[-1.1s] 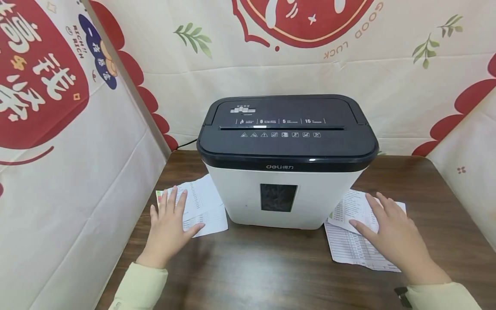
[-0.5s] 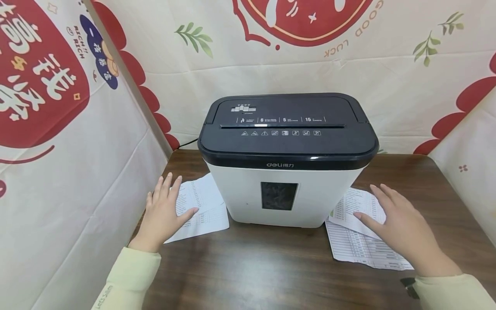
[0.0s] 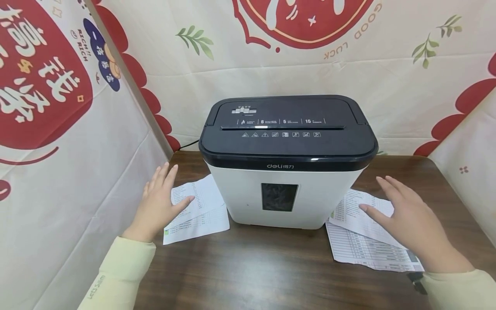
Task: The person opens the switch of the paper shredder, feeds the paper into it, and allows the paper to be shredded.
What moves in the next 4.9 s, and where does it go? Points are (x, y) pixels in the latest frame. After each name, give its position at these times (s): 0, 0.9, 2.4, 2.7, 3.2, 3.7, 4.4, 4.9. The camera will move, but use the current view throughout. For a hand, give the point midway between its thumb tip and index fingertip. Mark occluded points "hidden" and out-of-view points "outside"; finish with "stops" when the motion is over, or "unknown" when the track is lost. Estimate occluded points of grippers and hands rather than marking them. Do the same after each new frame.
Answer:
left hand: (192, 182) (186, 160) (206, 108) (211, 104) (223, 103) (231, 103) (240, 107) (242, 111)
right hand: (377, 190) (393, 172) (398, 141) (388, 145) (374, 155) (365, 157) stops

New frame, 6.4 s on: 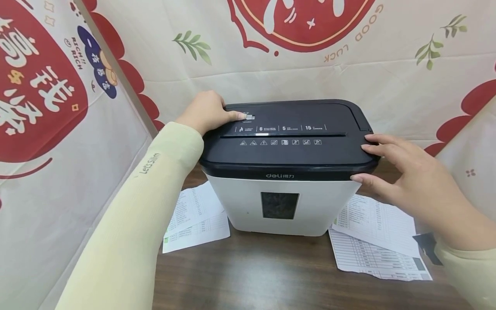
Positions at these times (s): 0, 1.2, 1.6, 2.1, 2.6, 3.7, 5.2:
left hand: (241, 119) (241, 117) (241, 106) (231, 102) (204, 108) (176, 156) (196, 202)
right hand: (368, 166) (367, 165) (368, 165) (370, 162) (374, 163) (380, 169) (386, 182)

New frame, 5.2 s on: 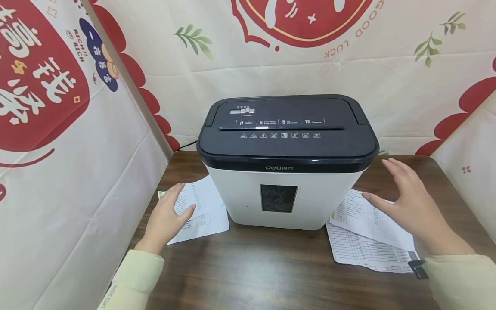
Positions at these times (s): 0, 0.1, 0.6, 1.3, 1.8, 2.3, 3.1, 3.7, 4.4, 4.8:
left hand: (196, 195) (198, 198) (208, 211) (222, 223) (235, 230) (251, 237) (268, 246) (277, 249) stops
right hand: (383, 176) (383, 178) (385, 183) (393, 192) unknown

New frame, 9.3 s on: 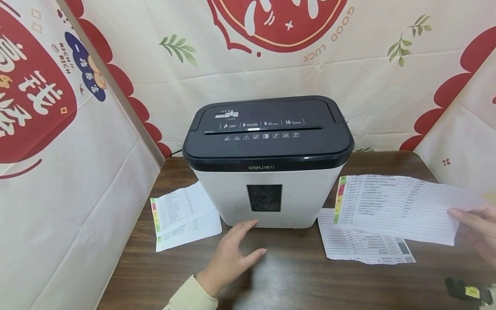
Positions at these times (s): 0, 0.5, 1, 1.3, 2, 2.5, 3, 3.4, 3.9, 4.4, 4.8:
printed paper sheet with colored edge strip: hidden (375, 208) (346, 212) (328, 214) (309, 217) (302, 216) (298, 214) (296, 211) (294, 202) (291, 194) (284, 181)
left hand: (269, 235) (271, 235) (271, 233) (271, 230) (271, 226) (260, 216) (253, 210) (246, 209) (239, 203) (231, 193) (217, 177)

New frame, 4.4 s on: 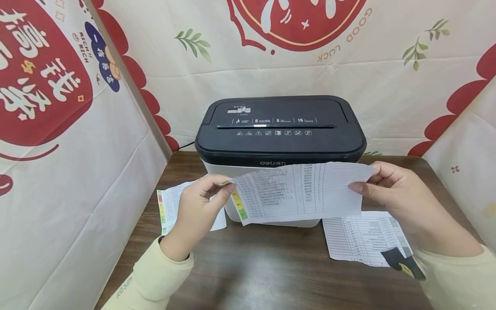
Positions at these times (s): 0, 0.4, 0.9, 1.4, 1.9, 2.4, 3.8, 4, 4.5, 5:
printed paper sheet with colored edge strip: (301, 191) (295, 177) (291, 158) (291, 130) (290, 107) (286, 96) (276, 93) (276, 93) (275, 96) (276, 99)
left hand: (242, 187) (229, 170) (220, 153) (217, 128) (217, 98) (220, 86) (219, 82) (220, 83) (221, 88) (222, 96)
right hand: (361, 187) (356, 170) (359, 149) (365, 126) (362, 100) (352, 90) (334, 92) (333, 94) (331, 97) (329, 103)

